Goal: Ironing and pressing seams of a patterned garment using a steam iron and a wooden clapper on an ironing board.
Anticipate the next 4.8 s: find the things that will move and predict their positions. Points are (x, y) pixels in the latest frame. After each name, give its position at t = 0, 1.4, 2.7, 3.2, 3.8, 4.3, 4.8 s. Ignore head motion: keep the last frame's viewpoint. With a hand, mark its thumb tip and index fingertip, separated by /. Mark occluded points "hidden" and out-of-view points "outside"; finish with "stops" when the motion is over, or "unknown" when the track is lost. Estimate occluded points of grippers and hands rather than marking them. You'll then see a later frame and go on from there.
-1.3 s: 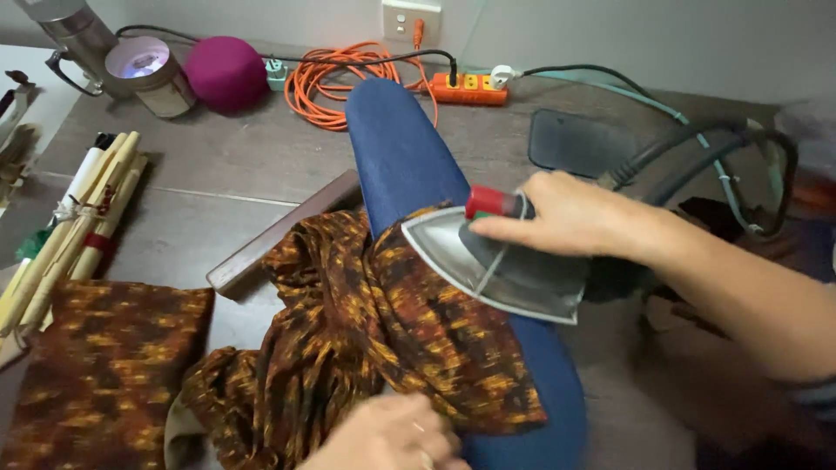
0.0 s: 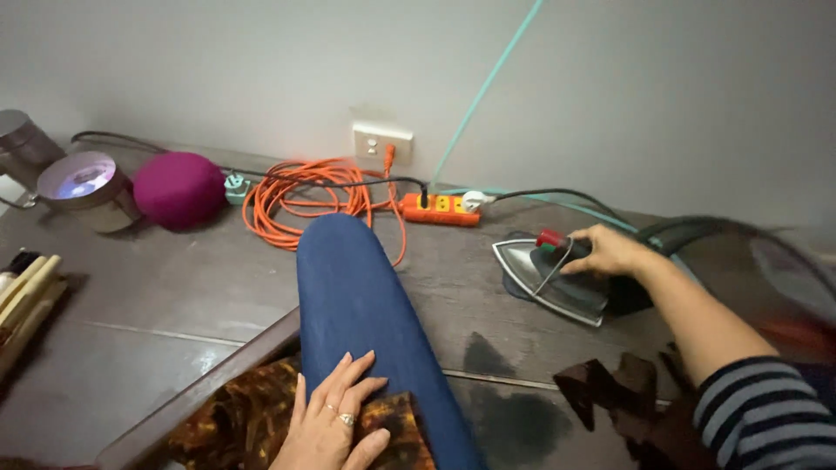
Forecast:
brown and orange patterned garment: (294, 424) (294, 424) (294, 424) (294, 424) (294, 424) outside outside
blue padded sleeve ironing board: (372, 366) (372, 366) (372, 366) (372, 366) (372, 366) (372, 366) (433, 442)
right hand: (562, 273)/(561, 253) (622, 292)/(625, 243) (623, 296)/(630, 246) (627, 298)/(633, 245) (554, 401)/(533, 370) outside outside

